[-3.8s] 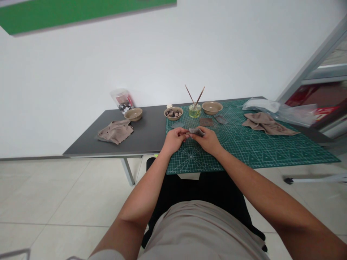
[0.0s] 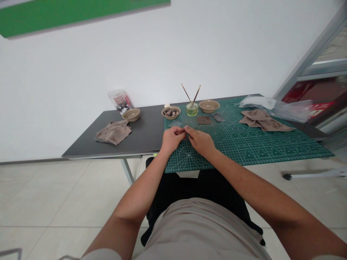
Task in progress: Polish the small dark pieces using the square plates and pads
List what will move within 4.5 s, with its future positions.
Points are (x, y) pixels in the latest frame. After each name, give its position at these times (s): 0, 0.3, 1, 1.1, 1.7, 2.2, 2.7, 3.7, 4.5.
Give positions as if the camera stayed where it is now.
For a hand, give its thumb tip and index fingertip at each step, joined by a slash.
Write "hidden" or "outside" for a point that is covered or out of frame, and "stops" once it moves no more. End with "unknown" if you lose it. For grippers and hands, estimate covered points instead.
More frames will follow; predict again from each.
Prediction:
grey square sanding pad: (187, 131) (185, 131) (188, 132) (188, 132) (191, 130) (186, 131) (186, 131) (193, 127) (192, 131)
left hand: (186, 133)/(185, 133) (184, 134)/(184, 135) (185, 131)/(182, 131) (185, 130)/(181, 130) (182, 128)/(180, 125) (185, 134)/(183, 135) (185, 133)/(182, 135) (183, 130)/(185, 128) (184, 132)/(185, 127)
right hand: (190, 136)/(183, 128) (190, 138)/(180, 129) (190, 135)/(184, 126) (190, 134)/(184, 126) (192, 132)/(189, 126) (191, 137)/(182, 129) (193, 138)/(182, 129) (194, 127)/(193, 128) (190, 131)/(185, 129)

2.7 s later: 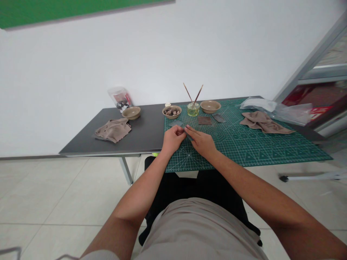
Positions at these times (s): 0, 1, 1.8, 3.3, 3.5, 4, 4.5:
grey square sanding pad: (187, 131) (194, 127) (193, 131) stops
left hand: (186, 133)/(183, 134) (183, 130)/(185, 128) (185, 132)/(186, 127) (184, 134)/(187, 130) stops
right hand: (193, 138)/(183, 129) (195, 127)/(194, 128) (191, 131)/(186, 129) (189, 132)/(188, 131) stops

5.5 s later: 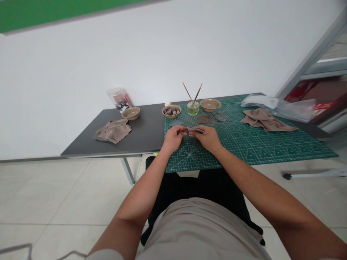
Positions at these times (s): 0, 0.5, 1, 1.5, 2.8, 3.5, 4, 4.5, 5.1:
small dark brown piece: (183, 131) (184, 128) (183, 131) (184, 132) (184, 132) (180, 128) (182, 129) (194, 128) (194, 132)
left hand: (184, 134)/(188, 130) (186, 132)/(188, 127) (187, 134)/(188, 128) (186, 135)/(188, 131) (188, 135)/(188, 133) (185, 130)/(183, 126) (188, 132)/(185, 130) (188, 135)/(192, 130) (191, 136)/(191, 134)
right hand: (190, 132)/(188, 131) (192, 130)/(192, 129) (190, 132)/(190, 131) (190, 132)/(190, 132) (191, 131)/(190, 132) (194, 126)/(196, 124) (187, 131)/(185, 128) (193, 132)/(192, 129) (195, 136)/(193, 136)

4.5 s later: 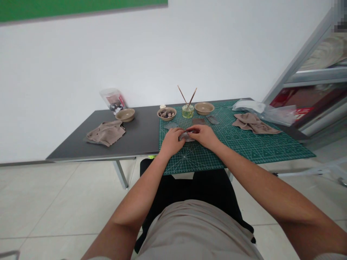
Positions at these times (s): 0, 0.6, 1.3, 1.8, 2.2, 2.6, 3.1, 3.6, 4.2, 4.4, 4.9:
small dark brown piece: (188, 131) (189, 135) (189, 135) (189, 136) (187, 140) (185, 138) (185, 137) (187, 136) stops
right hand: (188, 134)/(186, 131) (190, 138)/(188, 139) (190, 138)/(187, 139) (190, 140)/(187, 140) (188, 143)/(185, 144) (185, 142)/(183, 142) (185, 140)/(184, 140) (189, 138)/(187, 139) (190, 139)/(189, 141) (187, 142)/(185, 143) (189, 138)/(187, 139)

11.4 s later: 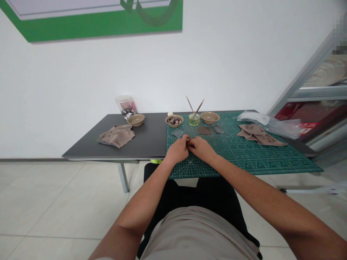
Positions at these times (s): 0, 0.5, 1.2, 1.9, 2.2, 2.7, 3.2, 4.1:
small dark brown piece: (189, 144) (194, 143) (187, 145) (178, 139) (179, 140) (181, 140) stops
grey square sanding pad: (189, 143) (190, 144) (195, 144) (195, 136) (195, 136) (194, 138) (188, 141) (188, 142)
left hand: (185, 146)/(189, 139) (185, 147)/(191, 142) (189, 146)/(191, 146) (180, 141)/(182, 138) (181, 143)/(184, 139) (184, 142)/(185, 141) (184, 144)/(184, 144) (185, 144)/(183, 146)
right hand: (189, 146)/(188, 149) (193, 144)/(193, 146) (191, 149)/(192, 139) (193, 140)/(194, 139) (197, 138)/(196, 138) (196, 139)/(194, 138) (190, 145)/(183, 140) (191, 146)/(184, 138)

